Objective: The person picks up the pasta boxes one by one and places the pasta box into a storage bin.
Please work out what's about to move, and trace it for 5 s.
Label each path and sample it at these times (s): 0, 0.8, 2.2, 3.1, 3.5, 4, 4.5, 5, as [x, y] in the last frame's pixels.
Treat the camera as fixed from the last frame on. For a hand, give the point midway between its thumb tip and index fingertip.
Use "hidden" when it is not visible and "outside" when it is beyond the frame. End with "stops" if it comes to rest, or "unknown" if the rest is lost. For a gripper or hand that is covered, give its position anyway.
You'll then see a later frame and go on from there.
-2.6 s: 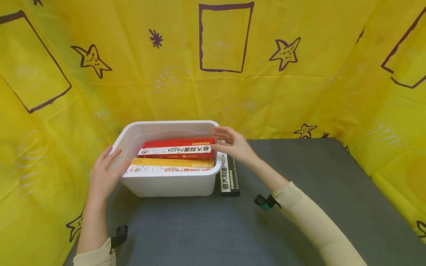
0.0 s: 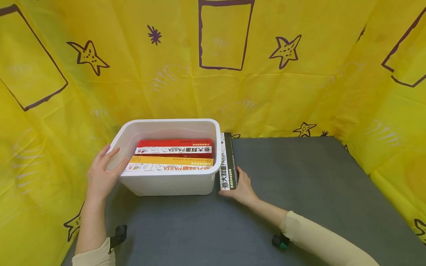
black pasta box: [228, 160] [229, 160] [244, 154] [254, 143] [255, 135] [242, 137] [224, 146] [214, 155]
right hand: [227, 180] [227, 180] [251, 163] [273, 151] [281, 144] [275, 142] [260, 145] [249, 149]

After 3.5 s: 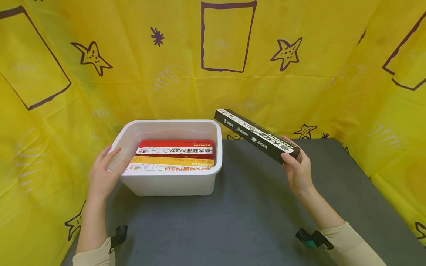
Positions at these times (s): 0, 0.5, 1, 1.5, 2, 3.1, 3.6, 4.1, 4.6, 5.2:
black pasta box: [256, 136] [243, 138] [225, 147] [215, 156] [210, 155] [193, 155] [184, 156] [176, 157] [171, 161] [170, 161]
right hand: [281, 145] [276, 144] [260, 146] [249, 150] [247, 145] [233, 146] [225, 148] [219, 151] [216, 152] [232, 155]

